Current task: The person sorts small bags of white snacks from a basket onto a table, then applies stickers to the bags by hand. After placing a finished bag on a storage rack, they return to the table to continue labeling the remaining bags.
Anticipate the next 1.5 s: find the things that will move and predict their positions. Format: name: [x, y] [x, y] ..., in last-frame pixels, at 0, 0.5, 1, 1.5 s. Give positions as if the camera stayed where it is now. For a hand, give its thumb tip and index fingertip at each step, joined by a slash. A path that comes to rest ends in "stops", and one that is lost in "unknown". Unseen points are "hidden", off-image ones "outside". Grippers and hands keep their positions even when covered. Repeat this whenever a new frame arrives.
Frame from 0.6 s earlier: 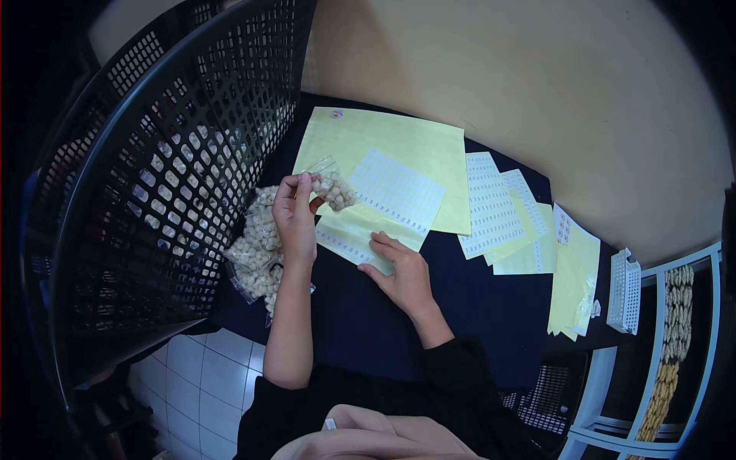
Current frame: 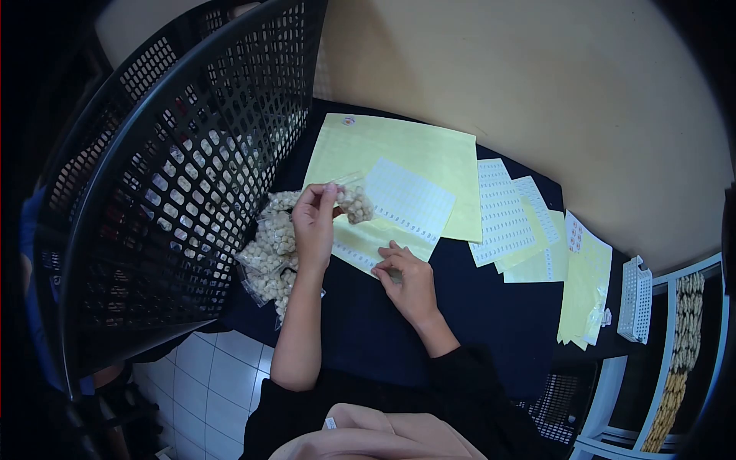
small clear bag of white snacks: [352, 201] [413, 239] [422, 247] [423, 249]
small white label sticker: [376, 270] [429, 236] [436, 236] [427, 237]
left hand: [328, 186]/[336, 191] [403, 223]/[401, 228] [418, 235]/[417, 238] [422, 246]/[419, 229]
right hand: [380, 268]/[383, 264] [431, 243]/[431, 237] [430, 244]/[433, 240] [429, 246]/[433, 244]

